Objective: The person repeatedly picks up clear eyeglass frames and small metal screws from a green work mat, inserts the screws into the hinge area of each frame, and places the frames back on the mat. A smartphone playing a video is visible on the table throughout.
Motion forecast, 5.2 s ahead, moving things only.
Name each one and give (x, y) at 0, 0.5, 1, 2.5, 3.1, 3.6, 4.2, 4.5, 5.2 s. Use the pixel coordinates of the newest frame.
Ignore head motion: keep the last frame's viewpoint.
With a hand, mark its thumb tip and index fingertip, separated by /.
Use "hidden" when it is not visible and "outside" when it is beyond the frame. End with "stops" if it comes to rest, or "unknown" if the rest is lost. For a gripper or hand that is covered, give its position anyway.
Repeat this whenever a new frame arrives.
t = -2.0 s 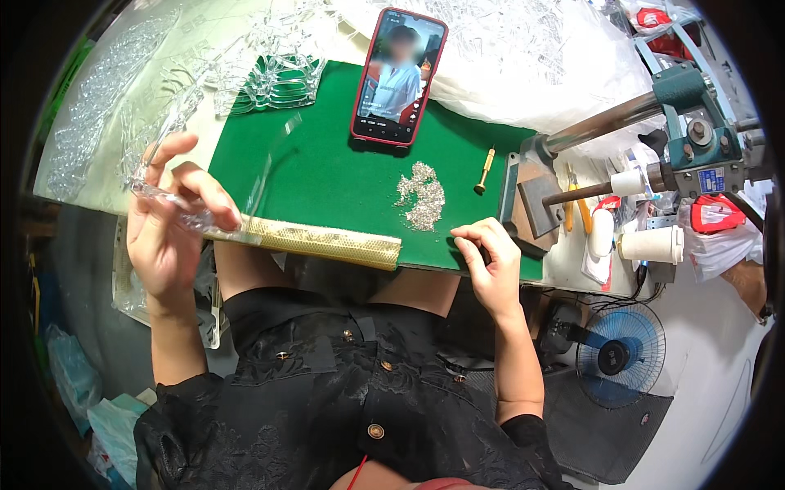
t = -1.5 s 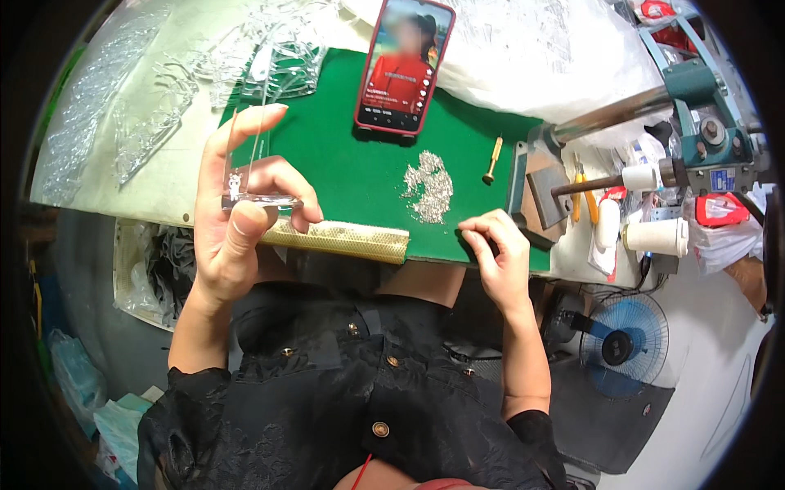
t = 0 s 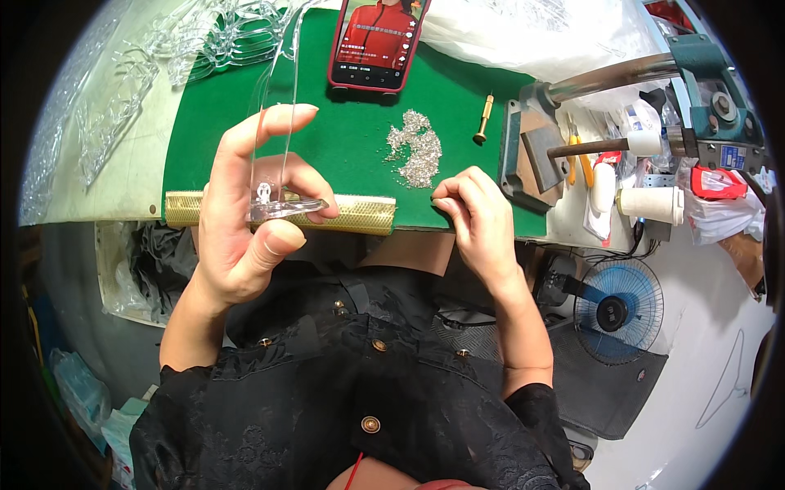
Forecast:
clear eyeglass frame: (277, 184) (275, 192) (301, 204) (388, 226) (462, 250) (458, 251) (458, 253) (458, 253) (504, 203)
left hand: (288, 238)/(273, 97) (283, 252)/(270, 106) (327, 275)/(303, 113) (436, 295)/(430, 146) (487, 295)/(495, 180) (484, 296)/(491, 181) (490, 302)/(484, 184) (491, 302)/(487, 183) (537, 254)/(522, 131)
right hand: (439, 201)/(445, 197) (435, 201)/(445, 198) (441, 198)/(455, 196) (442, 192)/(452, 191) (479, 239)/(504, 234) (478, 250)/(502, 232) (475, 248)/(504, 227) (466, 265)/(502, 231) (525, 238)/(516, 185)

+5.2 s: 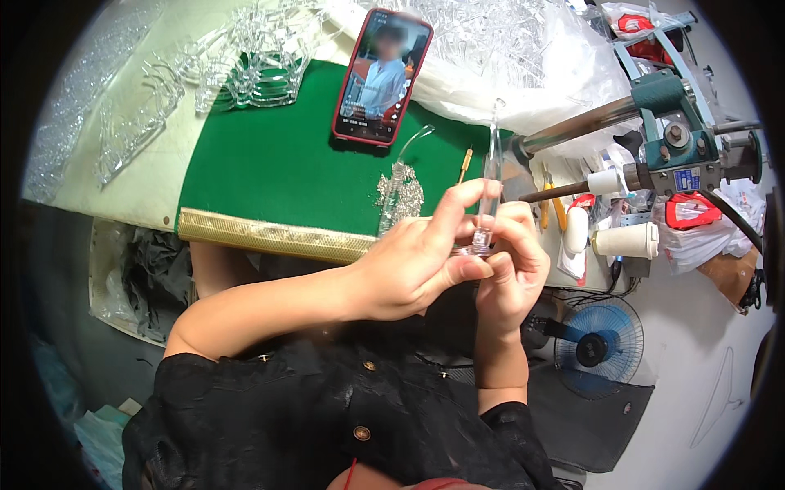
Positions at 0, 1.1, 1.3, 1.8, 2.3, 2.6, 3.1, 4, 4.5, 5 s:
clear eyeglass frame: (469, 239) (586, 198) (586, 193) (591, 195) (114, 240) (105, 187) (119, 171) hidden hidden hidden
clear eyeglass frame: hidden hidden hidden hidden hidden hidden hidden hidden (254, 159) (284, 205)
press lever with red knob: (738, 220) (738, 220) (738, 220) (726, 255) hidden hidden hidden hidden hidden hidden
left hand: (494, 278)/(487, 180) (572, 215)/(558, 207) (572, 211)/(555, 203) (576, 212)/(566, 204) (102, 239)/(123, 227) (91, 190)/(110, 174) (108, 182)/(130, 183) outside (241, 169)/(276, 82) (317, 246)/(294, 139)
right hand: (484, 266)/(481, 225) (611, 195)/(609, 193) (683, 227)/(684, 202) (724, 282)/(737, 255) (527, 231)/(539, 221) (512, 219)/(520, 211) (502, 223)/(505, 218) (412, 273)/(410, 237) (433, 238)/(434, 228) (419, 231)/(428, 228)

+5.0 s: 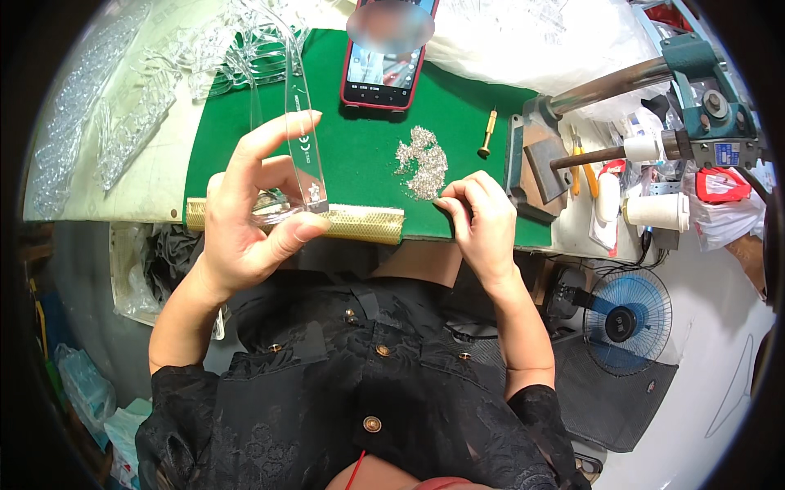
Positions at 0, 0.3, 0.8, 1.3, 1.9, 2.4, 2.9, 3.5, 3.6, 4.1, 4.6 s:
clear eyeglass frame: (290, 184) (295, 188) (367, 219) (461, 245) (457, 245) (453, 239) (464, 242) (461, 238) (459, 235) (489, 199) (613, 175)
left hand: (328, 227)/(296, 111) (331, 235)/(304, 117) (396, 277)/(388, 158) (474, 281)/(502, 173) (478, 284)/(499, 176) (474, 278)/(496, 173) (476, 284)/(501, 182) (480, 290)/(501, 184) (478, 288)/(501, 183) (505, 238)/(528, 133) (585, 189)/(596, 183)
right hand: (444, 200)/(454, 197) (442, 196)/(453, 194) (448, 201)/(457, 202) (477, 249)/(502, 231) (482, 256)/(501, 229) (478, 243)/(499, 227) (484, 264)/(501, 226) (482, 262)/(497, 221) (479, 260)/(494, 219) (529, 243)/(530, 178) (629, 186)/(625, 159)

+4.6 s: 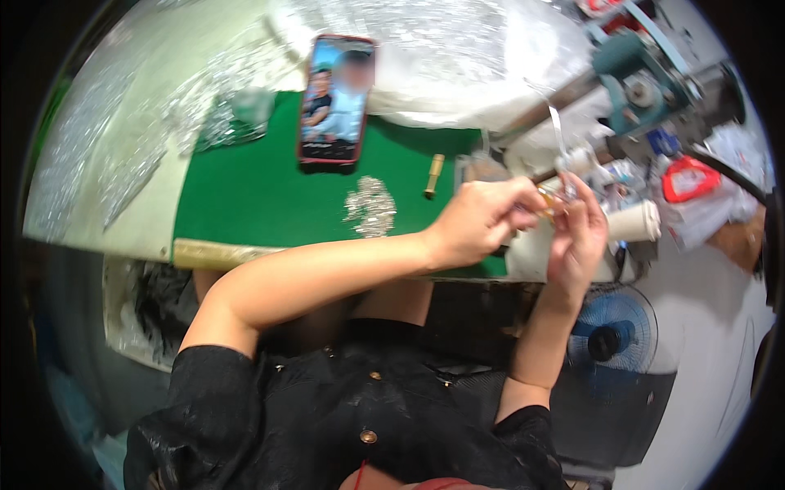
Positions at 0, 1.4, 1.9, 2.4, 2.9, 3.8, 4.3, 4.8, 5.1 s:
clear eyeglass frame: (549, 194) (557, 171) (542, 206) (178, 259) (208, 240) (255, 239) (260, 243) stops
press lever with red knob: (736, 175) (737, 185) (721, 164) stops
left hand: (522, 212)/(532, 205) (551, 188)/(550, 185) (501, 240)/(530, 203) (141, 211)/(101, 184) (190, 242)/(211, 171) (245, 268)/(248, 173) (256, 275)/(262, 185) (258, 273)/(262, 182) (263, 277)/(265, 184)
right hand: (567, 200)/(562, 176) (742, 213)/(742, 181) (704, 213)/(717, 190) (393, 285)/(395, 243) (404, 259)/(399, 234) (401, 250)/(405, 243) (403, 242)/(406, 238) (393, 247)/(403, 241) (389, 243)/(401, 239)

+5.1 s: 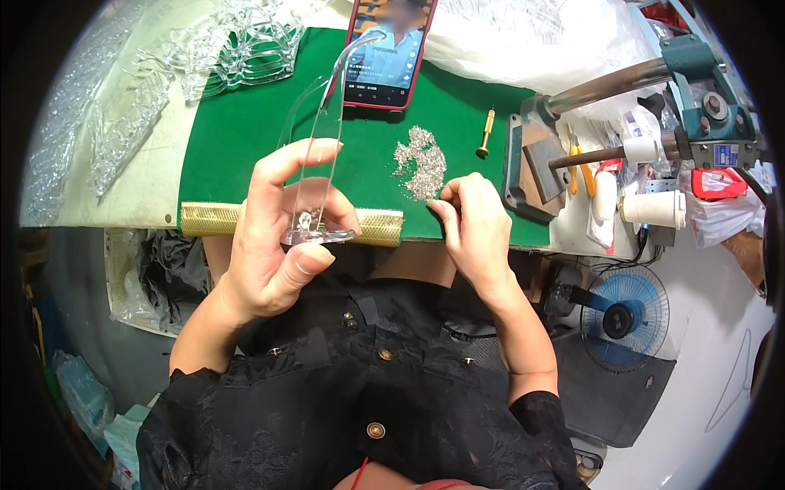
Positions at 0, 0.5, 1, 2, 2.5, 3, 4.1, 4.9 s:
clear eyeglass frame: (314, 211) (316, 213) (307, 211) (463, 246) (463, 242) (464, 244) (467, 243) (543, 195)
left hand: (325, 259)/(308, 129) (324, 260)/(311, 129) (318, 263)/(307, 130) (491, 289)/(487, 182) (494, 278)/(490, 177) (490, 277)/(487, 180) (496, 276)/(487, 176) (515, 214)/(519, 186)
right hand: (435, 203)/(450, 199) (454, 208)/(459, 202) (446, 206)/(452, 201) (480, 236)/(501, 228) (480, 231)/(501, 220) (479, 235)/(501, 217) (483, 231)/(507, 222) (581, 204)/(565, 181)

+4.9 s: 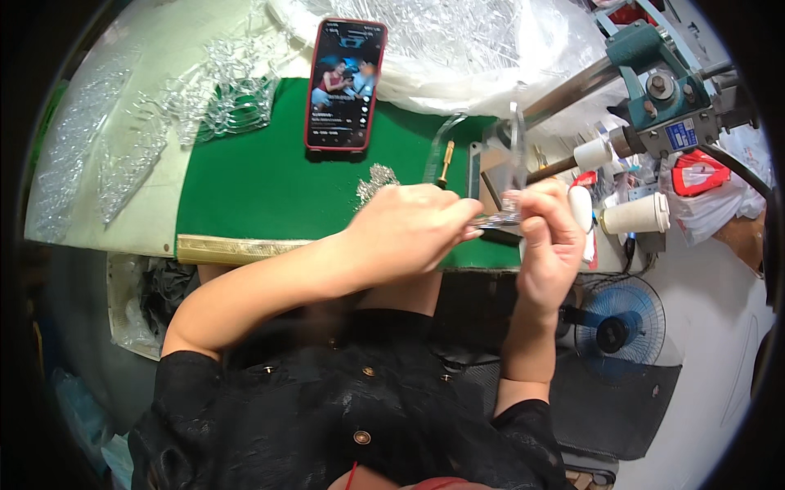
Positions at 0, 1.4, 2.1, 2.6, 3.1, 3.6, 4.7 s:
clear eyeglass frame: (488, 214) (577, 185) (129, 267) (120, 208) hidden hidden hidden
stack of clear eyeglass frames: (133, 159) (133, 159) (133, 159) (133, 159) (131, 151) (125, 31) hidden
press lever with red knob: (743, 171) (707, 241) hidden hidden hidden hidden (734, 170)
left hand: (468, 236)/(471, 210) (571, 194)/(558, 189) (124, 271)/(144, 265) (120, 222)/(134, 228) (117, 194)/(132, 142) (104, 45)/(113, 33) outside
right hand: (520, 217)/(508, 198) (730, 267)/(738, 230) (528, 233)/(541, 222) (505, 220)/(508, 216) (488, 217)/(489, 215) (479, 231)/(478, 225) (462, 228)/(460, 219)

